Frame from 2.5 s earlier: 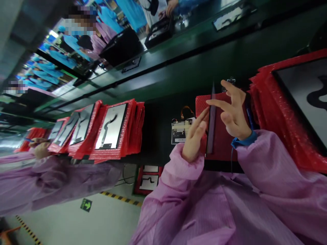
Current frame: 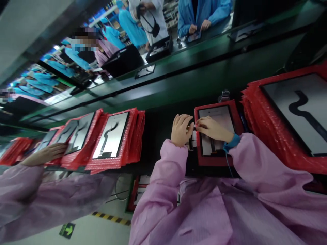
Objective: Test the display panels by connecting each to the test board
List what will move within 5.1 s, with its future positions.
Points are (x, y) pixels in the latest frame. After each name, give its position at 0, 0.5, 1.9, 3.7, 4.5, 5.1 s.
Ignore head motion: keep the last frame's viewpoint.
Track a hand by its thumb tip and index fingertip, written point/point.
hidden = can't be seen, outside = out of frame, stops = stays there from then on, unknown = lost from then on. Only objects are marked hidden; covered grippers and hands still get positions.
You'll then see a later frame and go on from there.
display panel with black flex cable: (217, 129) (217, 129) (214, 130) (109, 135) stops
red bubble wrap sleeve: (219, 133) (219, 133) (217, 133) (110, 139) stops
orange test board ribbon cable: (193, 125) (194, 127) (182, 116) stops
left hand: (192, 124)/(193, 121) (195, 129)/(194, 135) (214, 155)/(211, 139) (91, 144)/(91, 144) (278, 134)/(276, 133) (283, 132)/(274, 140)
right hand: (195, 127)/(198, 130) (199, 132)/(200, 134) (215, 108)/(211, 102) (211, 112)/(208, 109) (204, 130)/(203, 124) (203, 129)/(203, 124)

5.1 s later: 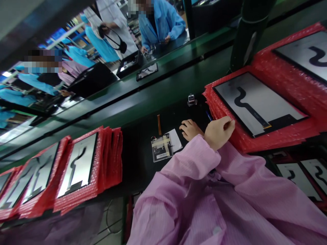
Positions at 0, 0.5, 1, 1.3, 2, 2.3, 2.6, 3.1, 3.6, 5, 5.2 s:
display panel with black flex cable: (254, 104) (237, 104) (194, 134) (195, 136) (192, 132) stops
red bubble wrap sleeve: (254, 109) (239, 107) (199, 136) (198, 137) (197, 131) stops
orange test board ribbon cable: (159, 125) (159, 125) (159, 125) (159, 125) (157, 127) (156, 127) (154, 125) (160, 122) (165, 130) (172, 135) (172, 135)
left hand: (235, 122)/(229, 131) (218, 115)/(205, 109) (181, 148)/(168, 136) (186, 151)/(175, 140) (160, 128)/(154, 119) (151, 120)/(150, 117) (154, 122)/(152, 120) (158, 122)/(163, 124) (166, 128)/(167, 133) (172, 135)/(173, 139) (172, 135)/(172, 139)

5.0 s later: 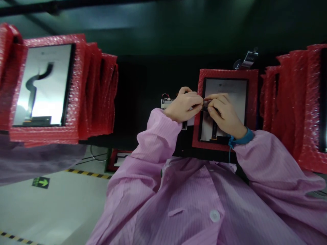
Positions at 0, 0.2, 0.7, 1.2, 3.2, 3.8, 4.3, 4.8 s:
display panel with black flex cable: (224, 111) (224, 111) (224, 111) (224, 111) (196, 106) (189, 98) (209, 96) (205, 101)
left hand: (200, 105)/(197, 111) (200, 106)/(197, 111) (203, 107)/(200, 110) (197, 100)/(198, 101) (191, 95)/(198, 72) (171, 92)/(182, 83) (177, 103)/(193, 91) (178, 106)/(191, 90)
right hand: (208, 108)/(208, 113) (208, 108)/(208, 112) (209, 108)/(207, 112) (209, 107)/(205, 108) (215, 136)/(216, 108) (212, 124)/(215, 102) (206, 135)/(256, 90) (203, 109)/(198, 100)

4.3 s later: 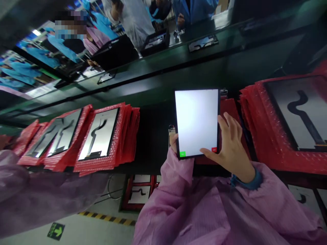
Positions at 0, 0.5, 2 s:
right hand: (199, 149)/(217, 116) (193, 131)/(189, 127) (200, 144)/(199, 134)

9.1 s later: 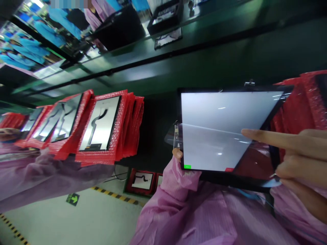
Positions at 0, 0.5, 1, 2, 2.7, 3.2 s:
display panel with black flex cable: (220, 130) (215, 129) (210, 127) hidden (213, 129) (213, 129)
blue pen: hidden hidden hidden (284, 85) (265, 97) (266, 102)

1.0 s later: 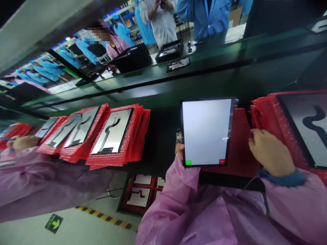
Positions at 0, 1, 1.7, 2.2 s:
blue pen: hidden (254, 102) (246, 110) (246, 113)
right hand: (252, 138)/(252, 135) (250, 110)/(245, 113) (244, 117)/(243, 119) (243, 119)/(242, 121)

